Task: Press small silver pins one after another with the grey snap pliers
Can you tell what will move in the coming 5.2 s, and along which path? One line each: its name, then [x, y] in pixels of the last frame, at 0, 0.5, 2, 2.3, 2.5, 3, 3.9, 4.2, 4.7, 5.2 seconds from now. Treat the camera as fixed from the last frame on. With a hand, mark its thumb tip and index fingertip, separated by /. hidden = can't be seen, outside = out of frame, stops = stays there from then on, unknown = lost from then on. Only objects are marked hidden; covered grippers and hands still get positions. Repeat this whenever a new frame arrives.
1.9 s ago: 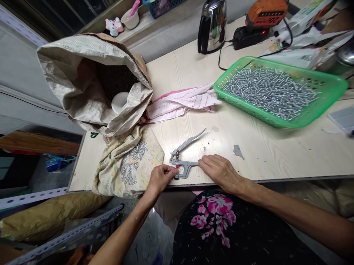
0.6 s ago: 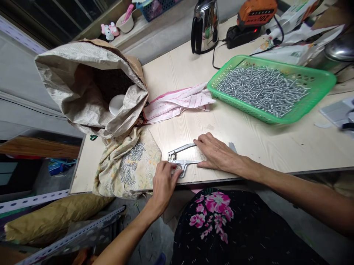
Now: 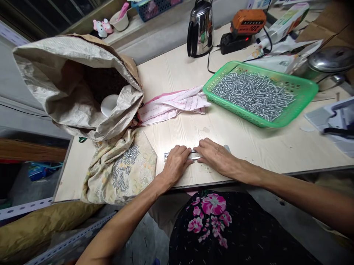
grey snap pliers: [191, 156] [189, 151] [151, 174] [151, 174] [151, 174] [151, 174] [151, 174] [151, 174] [168, 165] [178, 160]
small silver pin: hidden hidden hidden hidden hidden [140, 159] [132, 172] [149, 172] [164, 168] [168, 168]
left hand: [194, 160]/[193, 154] [195, 155]/[192, 156] [132, 165]/[133, 165] [137, 157]/[140, 152] [136, 156]/[139, 158] [145, 162]/[146, 160] [136, 172]/[135, 170] [153, 174]/[155, 173] [165, 170]/[164, 167] [170, 167]/[168, 171]
right hand: [200, 157]/[197, 156] [197, 152]/[199, 154] [165, 141]/[162, 142] [230, 102]/[223, 89] [200, 149]/[195, 147] [141, 157]/[142, 156] [142, 162]/[136, 156] [149, 169]/[150, 171] [180, 166]/[174, 160] [195, 161]/[196, 168]

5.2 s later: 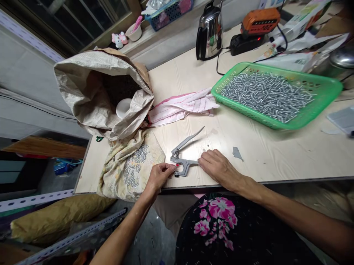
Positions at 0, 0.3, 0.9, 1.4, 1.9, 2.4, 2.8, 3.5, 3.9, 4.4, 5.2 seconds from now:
grey snap pliers: [185, 158] [187, 157] [187, 161] [187, 164] [189, 164] [200, 159] [200, 159] [178, 170] [177, 160] [186, 166] [183, 165]
small silver pin: [176, 168] [177, 168] [179, 173] [179, 177] hidden hidden hidden hidden hidden hidden hidden
left hand: [178, 166]/[176, 170] [179, 167]/[177, 169] [181, 172]/[177, 178] [182, 175]/[178, 182] [187, 172]/[184, 166] [202, 167]/[203, 155] [202, 164]/[201, 157] [219, 187]/[213, 168] [149, 170]/[152, 165] [149, 154]/[151, 153] [179, 174]/[177, 178]
right hand: [203, 161]/[203, 168] [205, 159]/[203, 165] [200, 167]/[199, 155] [202, 170]/[191, 148] [202, 166]/[198, 156] [206, 165]/[205, 159] [204, 159]/[203, 158] [182, 162]/[181, 164] [172, 178]/[174, 180] [219, 129]/[210, 124] [201, 167]/[201, 174]

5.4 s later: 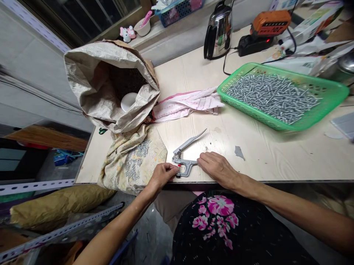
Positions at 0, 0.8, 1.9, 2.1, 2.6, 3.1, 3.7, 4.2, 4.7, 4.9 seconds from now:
grey snap pliers: [186, 160] [187, 160] [191, 156] [197, 153] [198, 152] [191, 156] [179, 162] [183, 158] stops
small silver pin: [179, 170] [179, 172] hidden hidden hidden hidden [203, 113] hidden hidden hidden
left hand: [182, 169]/[178, 173] [182, 171]/[179, 174] [194, 167]/[190, 155] [200, 160]/[200, 146] [201, 154]/[198, 153] [209, 199]/[208, 184] [146, 148]/[148, 149] [149, 144]/[151, 146] [174, 166]/[174, 168] [175, 166]/[175, 169]
right hand: [202, 162]/[202, 169] [201, 163]/[202, 168] [204, 164]/[198, 148] [203, 161]/[202, 149] [200, 153]/[203, 152] unknown

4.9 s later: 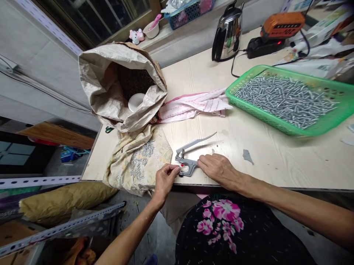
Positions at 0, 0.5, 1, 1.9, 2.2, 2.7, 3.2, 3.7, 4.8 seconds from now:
grey snap pliers: [189, 160] [190, 161] [190, 162] [203, 161] [200, 156] [186, 163] [188, 163] [190, 163] [189, 160]
left hand: [181, 167]/[180, 169] [182, 171]/[180, 174] [182, 171]/[180, 176] [203, 165]/[204, 160] [203, 164]/[203, 155] [220, 187]/[214, 166] [162, 161]/[167, 156] [159, 136]/[160, 139] [186, 169]/[181, 172]
right hand: [204, 161]/[203, 167] [203, 163]/[202, 168] [202, 168]/[196, 147] [208, 163]/[209, 162] [206, 161]/[205, 154] [196, 145]/[195, 146] unknown

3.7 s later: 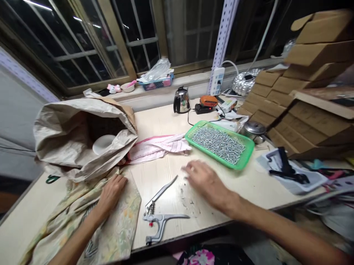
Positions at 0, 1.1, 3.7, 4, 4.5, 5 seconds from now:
grey snap pliers: [159, 213] [159, 209] [160, 211] [159, 212] [162, 210] [173, 200]
left hand: [127, 181]/[128, 184] [157, 222]/[151, 228] [152, 229]/[150, 234] [152, 229]/[150, 235] [159, 222]/[156, 212] [175, 206]/[175, 198]
right hand: [189, 176]/[186, 171] [174, 210]/[176, 217] unknown

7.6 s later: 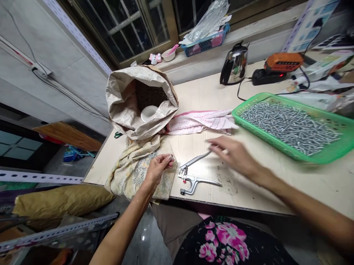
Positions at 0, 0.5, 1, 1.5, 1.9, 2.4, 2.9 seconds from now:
small silver pin: [171, 158] [159, 160] [160, 173] [184, 185] [185, 185] [184, 188] [185, 189]
left hand: [173, 158]/[172, 157] [162, 163]/[162, 161] [162, 173]/[162, 174] [186, 184]/[181, 189] [190, 185]/[182, 191] [191, 189]/[182, 194] [192, 190]/[181, 194]
right hand: [212, 146]/[208, 142] [160, 157]/[161, 160] [186, 171]/[188, 171] [208, 180]/[209, 185] [209, 179]/[209, 186] [208, 179]/[210, 186] [212, 186]/[201, 157]

